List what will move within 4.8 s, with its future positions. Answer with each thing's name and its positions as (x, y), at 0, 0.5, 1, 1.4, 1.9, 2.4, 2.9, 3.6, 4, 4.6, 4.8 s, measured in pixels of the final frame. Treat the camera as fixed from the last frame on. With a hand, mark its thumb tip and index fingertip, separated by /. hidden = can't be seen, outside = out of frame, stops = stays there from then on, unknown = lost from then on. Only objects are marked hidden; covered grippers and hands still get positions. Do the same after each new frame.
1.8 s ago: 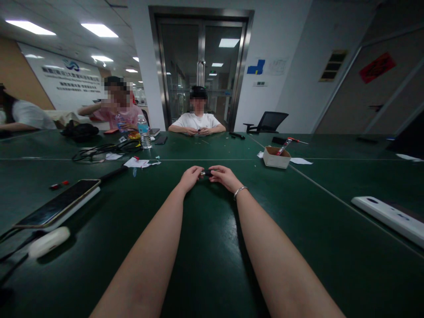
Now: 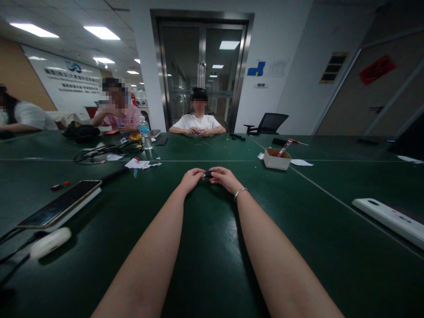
right hand: (210, 174)/(209, 171) (210, 172)/(210, 172) (209, 171)/(211, 162) (210, 170)/(210, 166) (209, 173)/(211, 166) (211, 172)/(209, 170) stops

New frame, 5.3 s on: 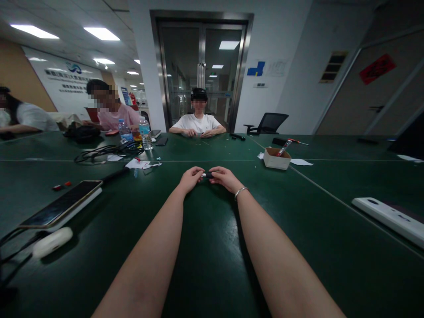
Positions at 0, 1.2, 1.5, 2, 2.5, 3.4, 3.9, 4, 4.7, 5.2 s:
left hand: (203, 172)/(205, 172) (202, 171)/(201, 176) (203, 171)/(202, 176) (203, 170)/(202, 178) (203, 169)/(201, 181) (203, 172)/(204, 172) stops

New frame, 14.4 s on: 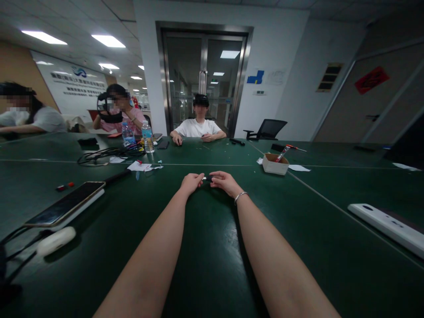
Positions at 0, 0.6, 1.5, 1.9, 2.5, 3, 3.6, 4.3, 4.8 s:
left hand: (204, 174)/(201, 184) (208, 179)/(206, 177) stops

